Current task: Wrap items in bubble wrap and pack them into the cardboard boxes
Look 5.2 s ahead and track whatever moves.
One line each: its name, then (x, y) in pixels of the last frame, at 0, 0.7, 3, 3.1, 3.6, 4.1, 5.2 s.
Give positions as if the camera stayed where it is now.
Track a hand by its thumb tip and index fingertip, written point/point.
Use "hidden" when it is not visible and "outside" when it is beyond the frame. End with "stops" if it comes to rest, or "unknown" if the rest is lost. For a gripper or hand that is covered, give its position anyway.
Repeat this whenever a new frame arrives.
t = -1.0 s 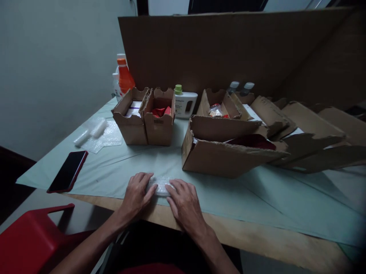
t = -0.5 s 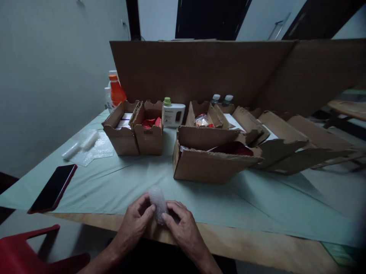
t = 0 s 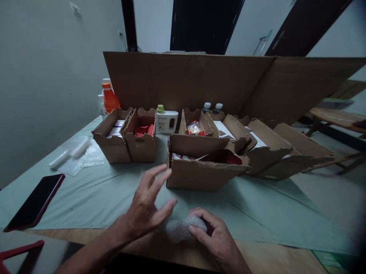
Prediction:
cardboard box with maroon and white packets: (205, 166) (204, 168) (244, 198) (235, 195) (202, 193) (157, 173) (170, 140)
left hand: (171, 196)/(173, 171) (169, 182)/(179, 176) (191, 215)/(166, 169) (191, 215)/(166, 169) (177, 219)/(156, 179) (165, 236)/(142, 199) (181, 177)/(172, 153)

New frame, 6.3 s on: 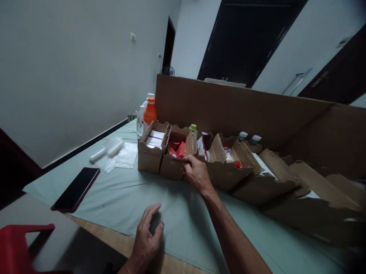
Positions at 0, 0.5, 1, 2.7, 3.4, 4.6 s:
cardboard box with red packets: (175, 155) (207, 230) (220, 221) (222, 198) stops
rolled bubble wrap: (116, 148) (116, 148) (116, 148) (146, 192) (204, 273) (213, 250)
left hand: (161, 223)/(161, 207) (153, 221)/(146, 195) (184, 221)/(178, 197) (133, 191)/(137, 194) outside/(210, 244) (191, 273)/(200, 244)
right hand: (184, 163)/(178, 163) (275, 264)/(266, 251) (242, 259)/(242, 246) (233, 255)/(229, 244) outside (199, 261)/(187, 241)

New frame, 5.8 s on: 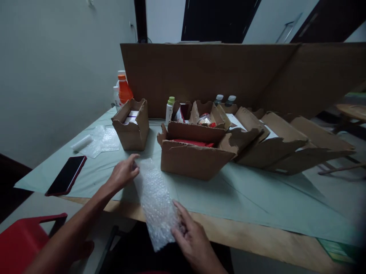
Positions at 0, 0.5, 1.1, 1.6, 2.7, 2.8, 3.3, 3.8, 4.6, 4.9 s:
cardboard box with red packets: (196, 153) (196, 153) (196, 153) (196, 153) (196, 153) (196, 153) (196, 153) (191, 150) (189, 149) (189, 146)
rolled bubble wrap: (156, 202) (151, 193) (148, 180) (146, 190) (145, 185) (145, 191) (172, 213) (172, 183) (171, 149) (171, 147)
left hand: (136, 167)/(140, 157) (132, 225)/(149, 202) (140, 188)/(142, 174) (137, 197)/(141, 187) (134, 192)/(136, 185) (142, 194)/(146, 191) (162, 197)/(166, 187) (163, 160)/(170, 157) (166, 161)/(168, 156) (162, 159)/(153, 141)
right hand: (177, 225)/(173, 200) (163, 209)/(160, 210) (161, 201)/(151, 190) (157, 194)/(151, 189) (153, 187)/(149, 185) (152, 194)/(149, 193) (176, 204)/(175, 207) unknown

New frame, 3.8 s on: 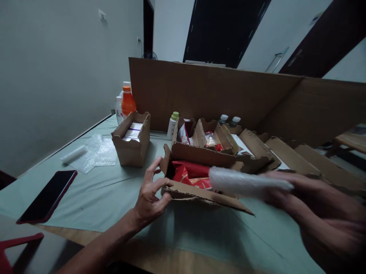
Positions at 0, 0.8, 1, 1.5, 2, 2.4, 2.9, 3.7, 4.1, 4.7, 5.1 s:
cardboard box with red packets: (197, 180) (197, 181) (197, 179) (198, 182) (260, 200) (215, 200) (150, 190) (138, 173) (157, 155) (164, 147) (164, 147)
rolled bubble wrap: (173, 220) (174, 174) (174, 172) (174, 172) (174, 172) (174, 172) (174, 172) (174, 172) (174, 172) hidden hidden
cardboard box with white and purple cartons: (132, 140) (132, 140) (132, 140) (132, 140) (132, 140) (132, 140) (132, 140) (132, 140) (132, 140) (132, 140) (127, 151)
left hand: (165, 190)/(174, 187) (168, 190)/(172, 187) (164, 189)/(155, 168) (171, 190)/(170, 177) (201, 208)/(192, 174) (167, 207)/(164, 179) unknown

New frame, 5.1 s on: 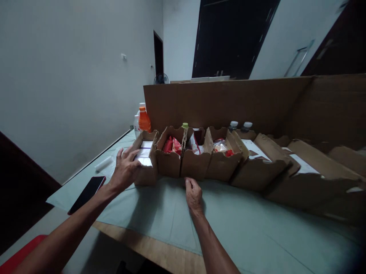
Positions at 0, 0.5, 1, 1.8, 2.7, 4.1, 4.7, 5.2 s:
cardboard box with white and purple cartons: (144, 158) (163, 202) (168, 192) (211, 186) stops
long bubble wrap sheet: (126, 161) (126, 161) (126, 161) (128, 159) (124, 159) (201, 244) (194, 234) (198, 234)
left hand: (139, 166)/(142, 168) (174, 190)/(179, 188) unknown
right hand: (188, 179)/(183, 179) (199, 199)/(196, 195) (178, 223)/(197, 196) (229, 220)/(230, 213) (249, 228)/(246, 220) (263, 256)/(266, 240) (247, 270)/(236, 247) unknown

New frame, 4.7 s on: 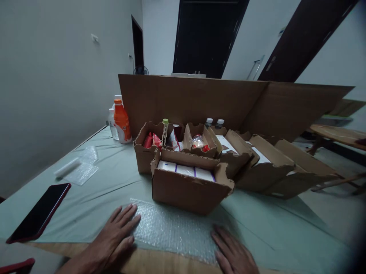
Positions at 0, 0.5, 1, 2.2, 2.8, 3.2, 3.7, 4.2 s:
long bubble wrap sheet: (173, 231) (177, 228) (152, 228) (143, 226) (148, 219) (146, 225) (154, 227) (189, 171)
left hand: (131, 236)/(141, 216) (132, 220)/(128, 225) (107, 199)/(110, 188) (132, 214)/(135, 195) (136, 221)/(143, 215) (125, 211)/(123, 207) (131, 210)/(130, 191) (162, 160)/(162, 161)

